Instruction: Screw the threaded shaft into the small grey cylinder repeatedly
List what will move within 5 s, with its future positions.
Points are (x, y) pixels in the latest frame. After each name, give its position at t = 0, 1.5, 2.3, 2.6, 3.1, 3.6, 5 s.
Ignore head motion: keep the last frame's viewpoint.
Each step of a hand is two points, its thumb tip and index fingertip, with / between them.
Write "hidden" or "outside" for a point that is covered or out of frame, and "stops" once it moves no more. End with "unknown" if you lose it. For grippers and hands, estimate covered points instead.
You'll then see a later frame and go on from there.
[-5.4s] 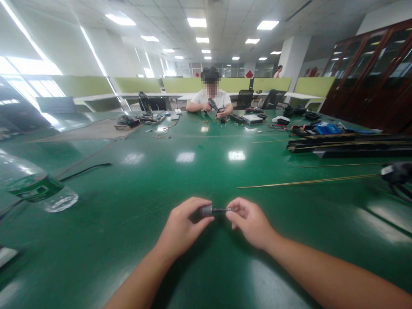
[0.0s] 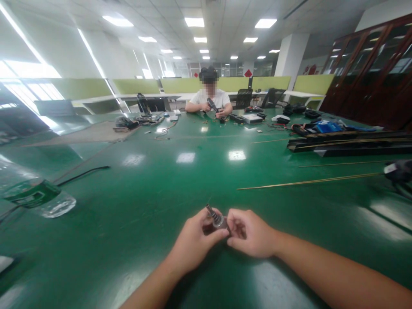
left hand: (228, 231)/(224, 221) (215, 221)/(215, 210) (217, 226)/(222, 214) (218, 229)/(222, 217) (219, 230)/(222, 220) (220, 231)/(223, 220) (218, 229)/(220, 218)
right hand: (230, 245)/(232, 235) (239, 245)/(244, 244) (232, 229)/(228, 214) (232, 232)/(225, 218) (229, 232)/(223, 218) (228, 232)/(223, 223) (228, 229)/(227, 222)

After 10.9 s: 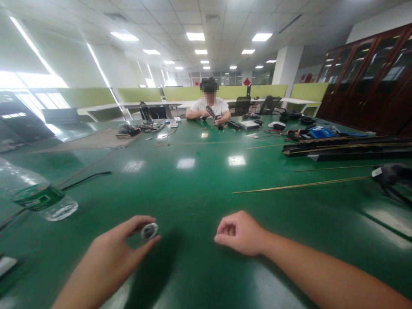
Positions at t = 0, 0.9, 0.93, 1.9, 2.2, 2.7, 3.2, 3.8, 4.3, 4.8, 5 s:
right hand: (215, 241)/(219, 240) (216, 252)/(228, 242) (216, 252)/(227, 241) (217, 253)/(224, 238) (216, 246)/(224, 230) (220, 237)/(221, 220) (223, 233)/(218, 222) (222, 233)/(217, 226) stops

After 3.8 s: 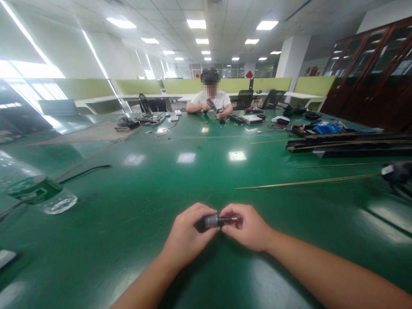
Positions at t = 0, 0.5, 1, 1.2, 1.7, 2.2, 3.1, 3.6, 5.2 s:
small grey cylinder with threaded shaft: (214, 221) (215, 221) (214, 221) (213, 221) (213, 220) (210, 218) (207, 215) (206, 214) hidden
left hand: (216, 224)/(218, 218) (216, 226)/(218, 218) (216, 225)/(217, 217) (215, 224)/(217, 216) (215, 223)/(216, 215) (211, 222)/(214, 213) (208, 219)/(211, 209) (208, 219)/(210, 209) unknown
right hand: (225, 229)/(219, 222) (224, 229)/(220, 223) (224, 227)/(220, 223) (224, 227)/(221, 223) (222, 226)/(222, 222) (222, 224)/(224, 220) (223, 219)/(224, 218) (223, 218)/(225, 217) (218, 226)/(219, 223)

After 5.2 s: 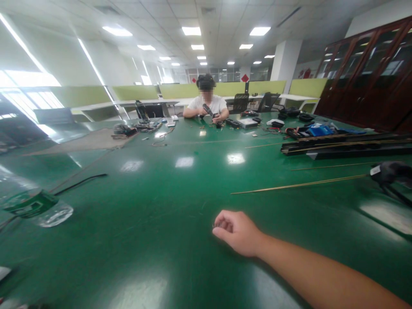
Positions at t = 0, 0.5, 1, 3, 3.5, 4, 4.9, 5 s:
small grey cylinder with threaded shaft: hidden hidden hidden hidden hidden (168, 228) (212, 231) (212, 230)
right hand: (214, 233)/(215, 230) (215, 234)/(216, 231) (214, 235)/(216, 237) (214, 247)/(215, 243) (214, 247)/(215, 244) (218, 242)/(216, 236) (225, 240)/(221, 237) (225, 241)/(221, 238)

